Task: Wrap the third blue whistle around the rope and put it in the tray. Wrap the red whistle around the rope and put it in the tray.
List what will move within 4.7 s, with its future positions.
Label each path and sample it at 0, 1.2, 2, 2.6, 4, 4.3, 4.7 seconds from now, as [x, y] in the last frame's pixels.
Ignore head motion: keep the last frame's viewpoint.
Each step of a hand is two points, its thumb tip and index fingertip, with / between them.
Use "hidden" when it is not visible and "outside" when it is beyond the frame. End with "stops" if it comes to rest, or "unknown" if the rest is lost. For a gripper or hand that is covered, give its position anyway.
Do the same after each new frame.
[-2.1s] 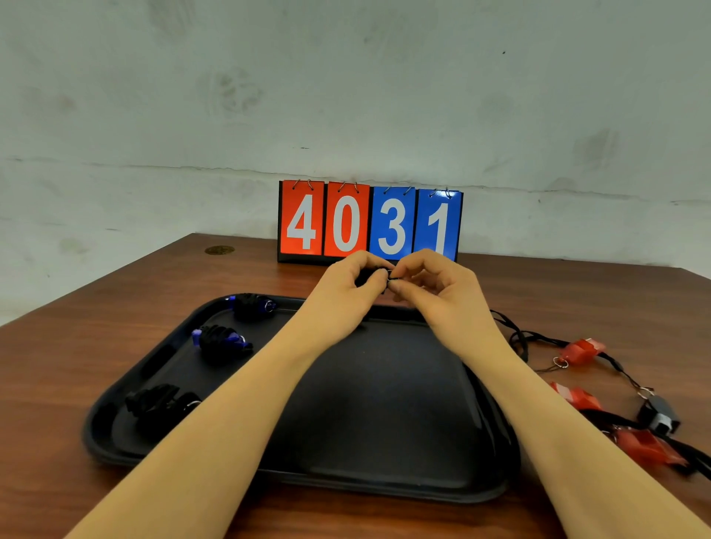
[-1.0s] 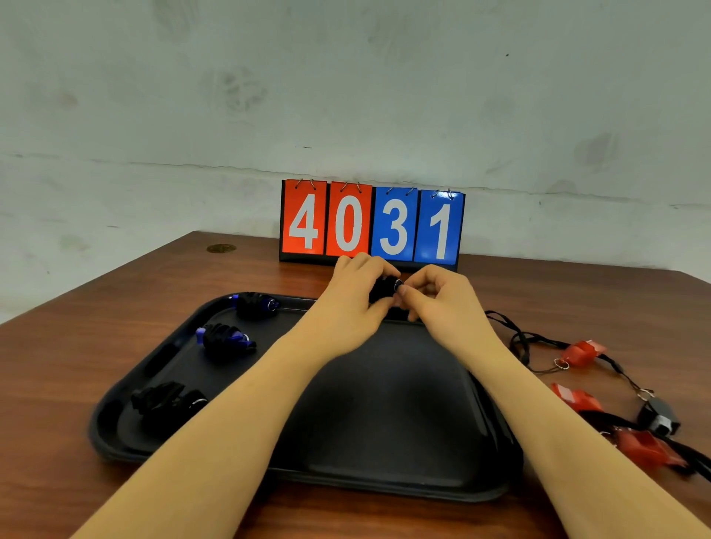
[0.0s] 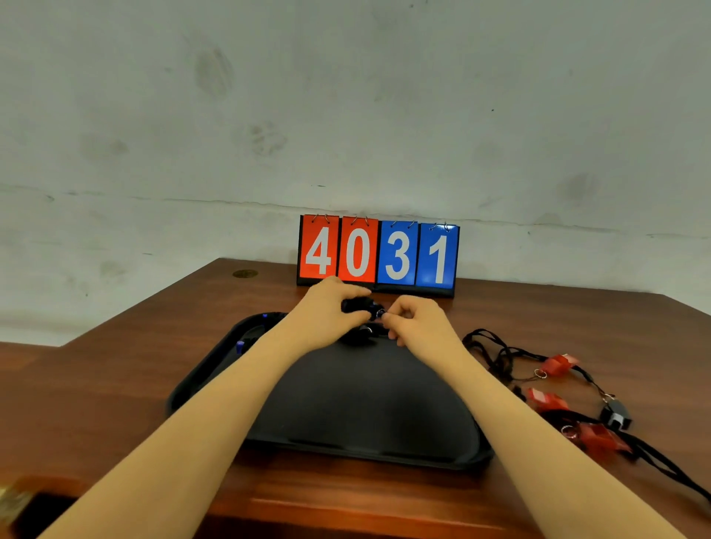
blue whistle with black lanyard: [362, 309] [353, 363] stops
red whistle with black lanyard: [545, 400] [545, 400] [545, 398] [519, 361] [379, 264] [381, 270] [403, 280]
left hand: [370, 309]/[372, 282] [356, 353]/[353, 329] [508, 383]/[511, 378] [512, 348]/[506, 339] [364, 260]/[367, 255] [364, 268]/[367, 261] [387, 290]/[392, 279]
right hand: [382, 311]/[383, 323] [386, 350]/[390, 358] [537, 393]/[541, 382] [506, 366]/[500, 349] [441, 268]/[420, 264] [444, 268]/[442, 247] [422, 277]/[423, 276]

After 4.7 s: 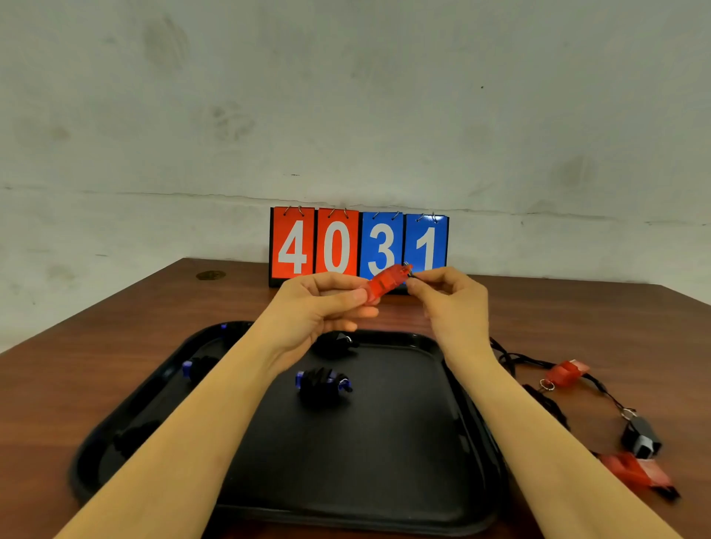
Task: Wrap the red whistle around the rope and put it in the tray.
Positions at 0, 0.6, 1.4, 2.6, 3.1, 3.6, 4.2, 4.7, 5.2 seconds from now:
red whistle with black lanyard: [386, 281] [358, 293] [394, 335] [361, 281] [375, 303] [395, 315] [370, 277] [355, 284] [373, 305]
left hand: [365, 296]/[371, 281] [351, 286]/[359, 275] [372, 321]/[379, 310] [340, 283]/[339, 276] [355, 295]/[359, 287] [372, 308]/[381, 297] [345, 280]/[348, 271] [330, 276]/[332, 269] [352, 296]/[360, 288]
right hand: [409, 277]/[411, 275] [354, 316]/[348, 311] [383, 295]/[379, 287] [359, 312]/[351, 310] [387, 288]/[383, 282] [398, 284]/[394, 275] [366, 309]/[361, 310] [356, 309]/[348, 307] [385, 287]/[377, 283]

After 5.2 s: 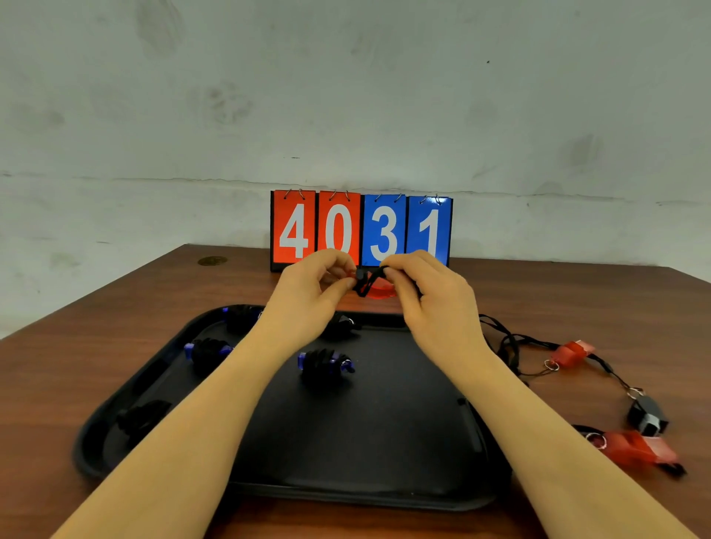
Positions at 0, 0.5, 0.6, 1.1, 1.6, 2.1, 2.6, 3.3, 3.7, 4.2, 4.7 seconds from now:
red whistle with black lanyard: [374, 284] [391, 298] [392, 293] [370, 262] [354, 270] [373, 285] [382, 291] [365, 267] [355, 279] [370, 280] [372, 287]
left hand: [353, 276]/[361, 268] [369, 289]/[380, 280] [369, 284]/[378, 274] [346, 261]/[351, 254] [332, 262]/[334, 256] [353, 277]/[357, 269] [359, 285]/[367, 276] [343, 266]/[346, 259] [336, 269]/[338, 262] [353, 275]/[355, 267] [356, 280]/[361, 271]
right hand: [386, 266]/[379, 263] [403, 265]/[397, 259] [401, 265]/[396, 261] [367, 292]/[361, 303] [366, 288]/[355, 291] [387, 272]/[383, 265] [395, 269]/[393, 264] [372, 290]/[365, 290] [376, 295]/[365, 282] [394, 270]/[388, 262] [389, 275]/[384, 266]

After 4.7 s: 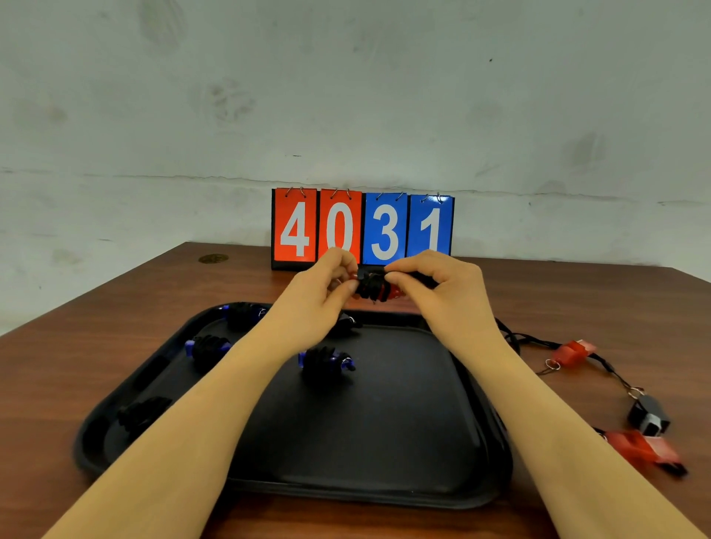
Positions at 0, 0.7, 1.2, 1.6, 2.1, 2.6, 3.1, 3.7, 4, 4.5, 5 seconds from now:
red whistle with black lanyard: [373, 284] [372, 256] [373, 271] [374, 277] [371, 279] [367, 279] [364, 287] [359, 294] [359, 294] [364, 294] [357, 290]
left hand: [357, 277]/[362, 269] [356, 258]/[357, 252] [368, 261]/[349, 267] [375, 281]/[386, 253] [378, 285]/[379, 263] [373, 284]/[377, 266] [375, 290]/[380, 272] [371, 304]/[381, 283] [382, 297]/[385, 285] [386, 289]/[390, 276] [371, 279]/[373, 270]
right hand: [390, 273]/[385, 263] [395, 268]/[392, 255] [388, 275]/[384, 268] [390, 276]/[386, 272] [387, 274]/[393, 270] [385, 277]/[381, 270] [386, 286]/[380, 281] [383, 304]/[378, 296] [378, 312]/[381, 303] [385, 297]/[390, 292] [378, 289]/[377, 284]

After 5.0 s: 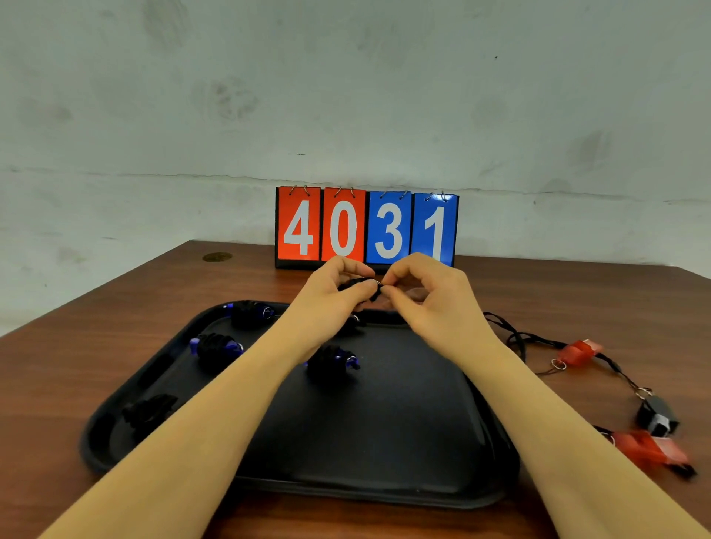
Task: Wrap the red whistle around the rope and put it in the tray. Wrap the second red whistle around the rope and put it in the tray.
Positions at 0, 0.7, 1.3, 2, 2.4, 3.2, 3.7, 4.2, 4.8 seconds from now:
red whistle with black lanyard: [361, 289] [367, 285] [371, 284] [355, 271] [330, 376] [308, 434] stops
red whistle with black lanyard: [650, 449] [650, 449] [650, 449] [650, 449] [650, 449] [650, 449] [650, 449] [621, 447] [577, 418]
left hand: [376, 278]/[377, 269] [385, 290]/[383, 266] [385, 288]/[377, 269] [374, 289]/[367, 261] [341, 398]/[333, 355] [317, 447]/[320, 394] [410, 400]/[419, 386] [561, 432]/[561, 407] [566, 390]/[565, 387]
right hand: [382, 288]/[382, 282] [390, 279]/[390, 273] [392, 278]/[386, 273] [380, 260]/[377, 257] [359, 367]/[359, 369] [339, 419]/[334, 417] [457, 389]/[442, 396] [602, 459]/[588, 418] [583, 412]/[569, 395]

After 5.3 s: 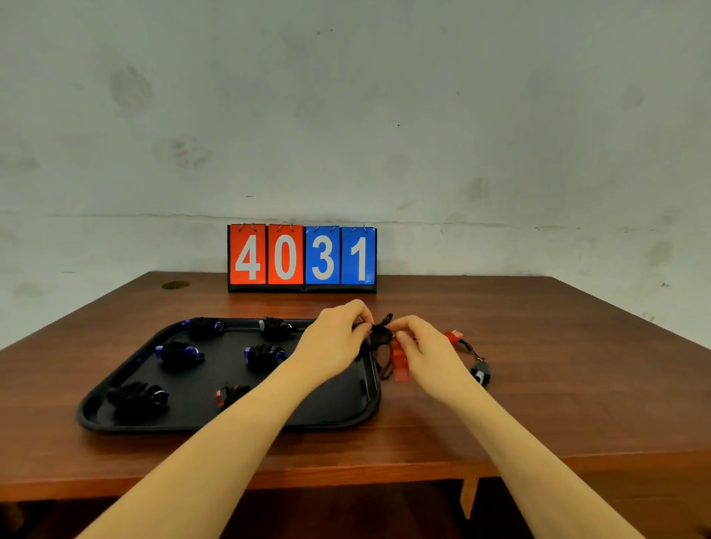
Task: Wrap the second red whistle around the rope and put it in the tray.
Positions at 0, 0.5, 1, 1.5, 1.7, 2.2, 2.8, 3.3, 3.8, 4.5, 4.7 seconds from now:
red whistle with black lanyard: [399, 360] [364, 368] [338, 301] [317, 276] [315, 278] [308, 284] [291, 281] [302, 273] [302, 279] [314, 303] [320, 310]
left hand: [369, 319]/[373, 319] [350, 319]/[359, 314] [333, 299]/[330, 290] [301, 274]/[308, 262] [301, 276]/[304, 267] [296, 282]/[299, 277] [276, 280]/[280, 274] [283, 281]/[291, 274] [291, 284]/[291, 276] [302, 298]/[306, 287] [304, 303]/[310, 292]
right hand: [398, 329]/[384, 323] [359, 338]/[355, 314] [347, 288]/[335, 283] [338, 274]/[326, 260] [335, 274]/[333, 269] [329, 276]/[327, 286] [339, 283]/[328, 283] [345, 277]/[339, 265] [294, 311]/[286, 304] [311, 287]/[306, 281] [318, 282]/[314, 278]

